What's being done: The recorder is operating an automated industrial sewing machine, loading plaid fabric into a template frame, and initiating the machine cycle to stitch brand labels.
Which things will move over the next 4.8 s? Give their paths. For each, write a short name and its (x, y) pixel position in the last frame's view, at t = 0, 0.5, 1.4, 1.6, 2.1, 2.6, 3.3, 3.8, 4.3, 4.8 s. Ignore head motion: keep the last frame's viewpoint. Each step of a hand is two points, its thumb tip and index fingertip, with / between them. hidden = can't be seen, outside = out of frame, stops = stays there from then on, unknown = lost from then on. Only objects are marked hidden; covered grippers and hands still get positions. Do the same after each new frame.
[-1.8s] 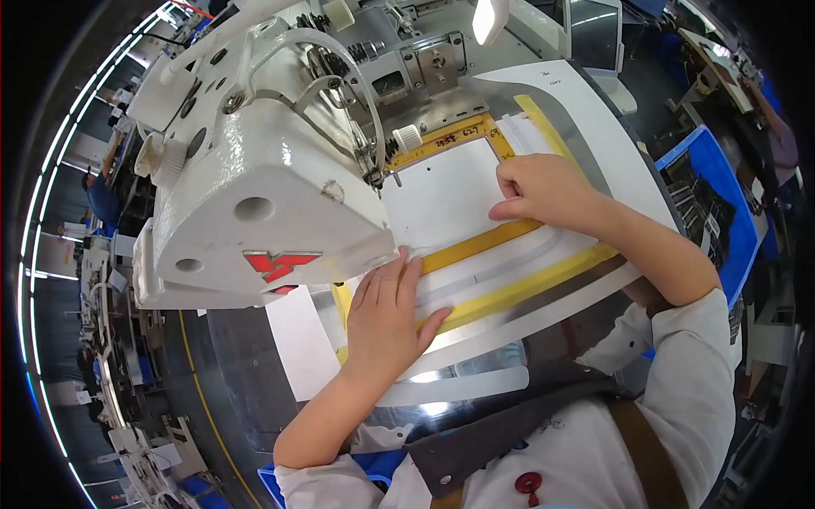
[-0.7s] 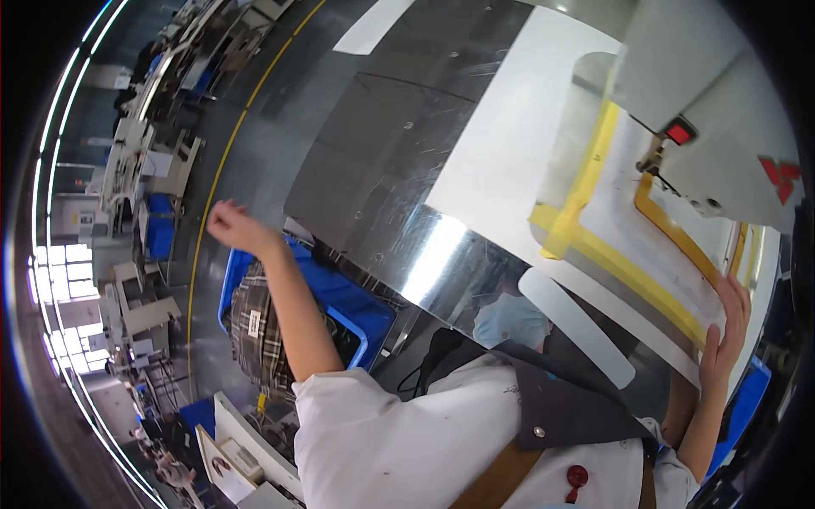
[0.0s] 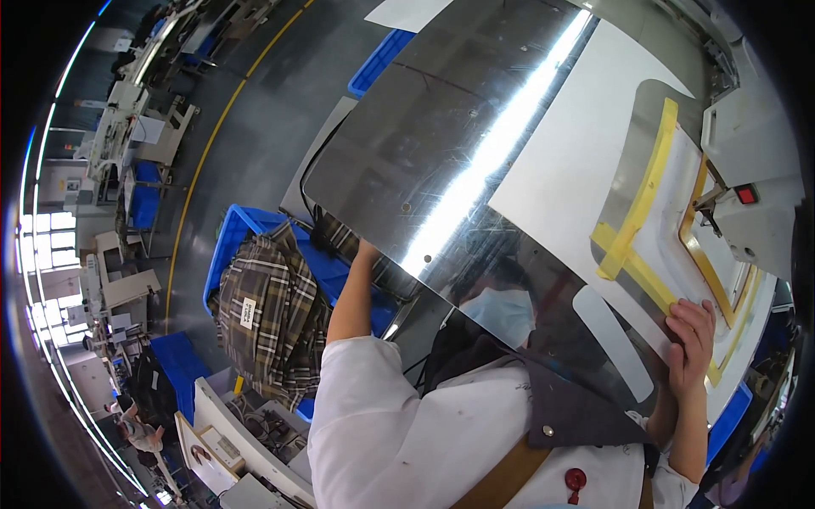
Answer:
plaid fabric panel: (336, 237) (300, 235) (588, 198) (583, 193) (574, 209) (583, 205) (666, 239) (681, 267) (695, 239) (715, 248)
left hand: (367, 214)/(365, 212) (244, 205)/(262, 187) (601, 158)/(608, 124) (603, 149)/(605, 128) (643, 155)/(646, 138) (631, 145)/(648, 125) (594, 118)/(609, 92) (601, 142)/(614, 124) (576, 112)/(583, 100) (597, 297)/(642, 261)
right hand: (670, 340)/(671, 321) (603, 394)/(602, 353) (596, 245)/(581, 213) (587, 237)/(577, 208) (620, 265)/(618, 238) (626, 271)/(625, 246) (679, 316)/(685, 296) (730, 267)/(736, 264) (745, 224)/(748, 221) (664, 347)/(687, 321)

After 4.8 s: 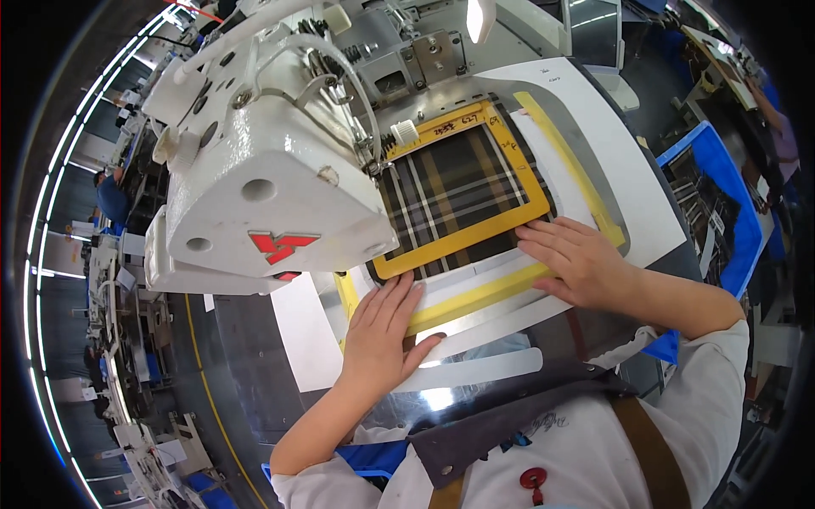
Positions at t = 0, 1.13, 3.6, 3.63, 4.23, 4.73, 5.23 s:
plaid fabric panel: (456, 191) (446, 196) (439, 273) (437, 274) (465, 196) (466, 198) (457, 196)
plaid pocket piece with brand label: hidden (687, 212) (450, 214) (447, 215) (458, 191) stops
left hand: (430, 337)/(420, 289) (404, 327)/(400, 298) (372, 233)/(375, 212) (371, 234)/(375, 213) (385, 232)/(382, 199) (369, 241)/(365, 208) unknown
right hand: (534, 284)/(526, 244) (697, 191)/(697, 191) (400, 191)/(401, 177) (400, 194)/(400, 181) (435, 286)/(413, 261) (435, 283)/(413, 257) (441, 278)/(419, 258)

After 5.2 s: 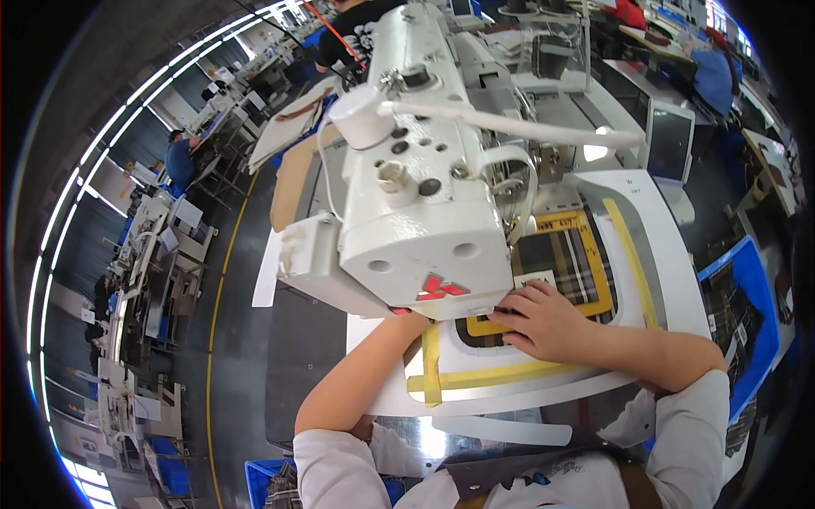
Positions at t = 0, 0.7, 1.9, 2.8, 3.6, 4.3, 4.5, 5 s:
plaid fabric panel: (541, 274) (544, 264) (535, 326) (544, 330) (535, 336) (534, 340) (527, 335) (527, 337)
plaid pocket piece with brand label: (541, 267) (540, 258) (533, 320) (541, 332) (538, 337) (531, 340) (527, 335) (527, 334)
right hand: (508, 340)/(495, 317) (509, 328)/(497, 309) (498, 313)/(487, 290) (580, 335)/(583, 300) (590, 332)/(587, 299) (577, 338)/(575, 304) (573, 337)/(571, 305) (568, 335)/(564, 302)

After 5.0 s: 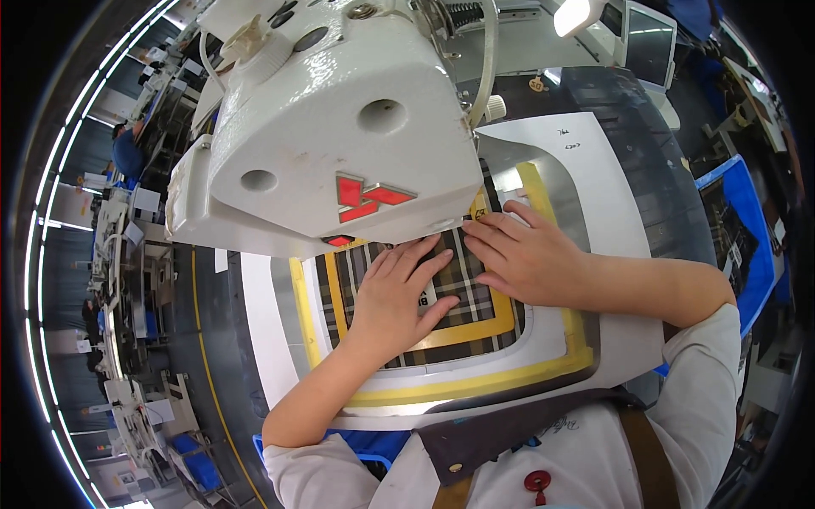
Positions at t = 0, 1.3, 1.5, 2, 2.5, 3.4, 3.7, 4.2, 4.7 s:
plaid fabric panel: (427, 286) (410, 267) (406, 268) (394, 279) (368, 307) (406, 306) (407, 307) (437, 269) (440, 255)
plaid pocket piece with brand label: (427, 282) (410, 267) (406, 267) (396, 275) (367, 303) (392, 291) (387, 294) (428, 267) (435, 254)
left hand: (450, 300)/(446, 255) (467, 333)/(469, 296) (467, 335)/(469, 296) (469, 343)/(463, 299) (467, 344)/(455, 300) (448, 325)/(436, 299) (424, 347)/(418, 315) (419, 399)/(422, 376) (461, 411)/(481, 396)
right hand: (484, 280)/(473, 239) (503, 313)/(491, 292) (502, 312)/(487, 292) (499, 315)/(488, 298) (505, 308)/(495, 293) (499, 299)/(499, 290) (507, 295)/(504, 285) (543, 306)/(543, 293) (568, 289)/(572, 288)

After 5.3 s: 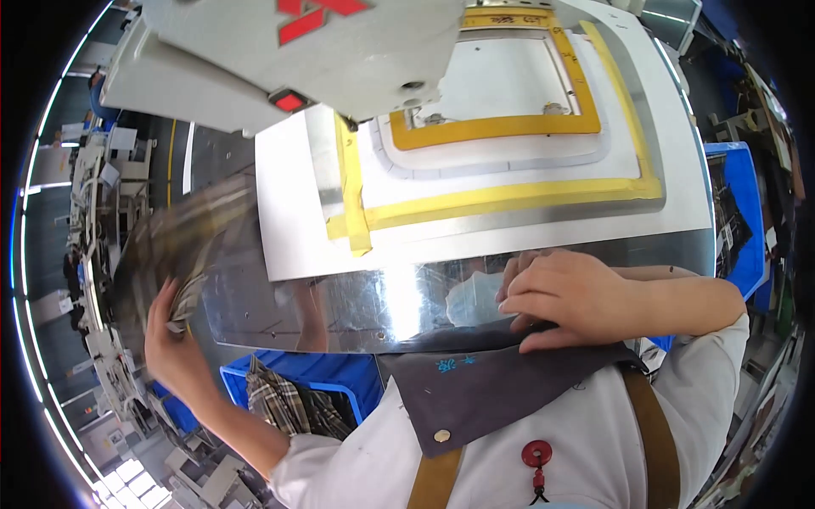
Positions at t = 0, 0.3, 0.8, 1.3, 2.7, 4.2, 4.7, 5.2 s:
plaid fabric panel: (189, 255) (298, 418) hidden hidden hidden hidden hidden hidden
plaid pocket piece with brand label: (186, 261) (288, 418) hidden hidden hidden hidden hidden hidden
left hand: (175, 320)/(170, 283) (252, 408)/(236, 398) (405, 212)/(416, 192) (484, 332)/(492, 303) (429, 248)/(428, 241) (462, 214)/(458, 211) (391, 194)/(381, 182) (453, 194)/(450, 142)
right hand: (527, 342)/(515, 310) (521, 330)/(522, 320) (739, 308)/(740, 302) (696, 319)/(701, 317) (644, 64)/(644, 60) (562, 96)/(551, 79) (445, 150)/(470, 151) (470, 124)/(493, 120)

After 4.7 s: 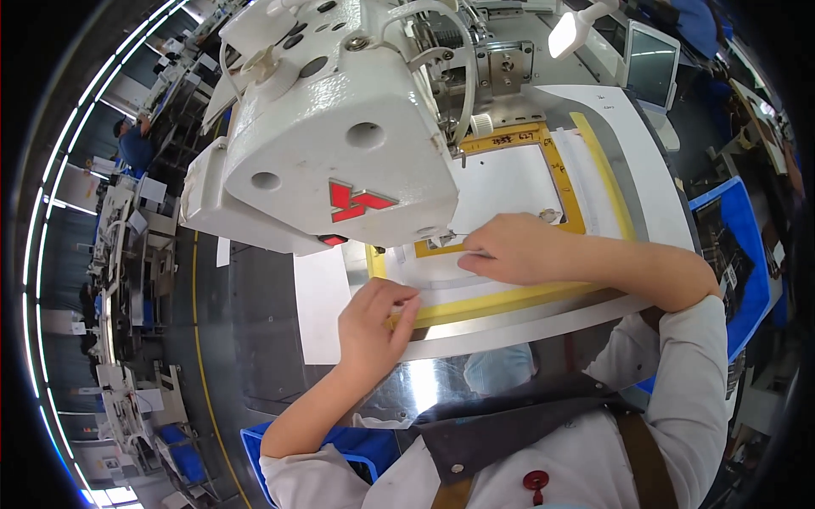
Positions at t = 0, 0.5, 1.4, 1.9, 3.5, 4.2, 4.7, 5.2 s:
plaid fabric panel: hidden hidden hidden hidden (341, 374) (287, 402) (263, 433) (388, 374)
left hand: (417, 300)/(408, 289) (470, 297)/(467, 252) (467, 296)/(461, 249) (484, 321)/(488, 294) (338, 369)/(338, 370) (256, 410)/(258, 403) (252, 401)/(249, 397) (390, 289)/(375, 264)
right hand: (463, 259)/(484, 257) (483, 232)/(503, 224) (539, 201)/(552, 185) (532, 219)/(531, 205) (474, 362)/(463, 345) (462, 357)/(455, 346) (431, 373)/(402, 383) (464, 362)/(434, 361)

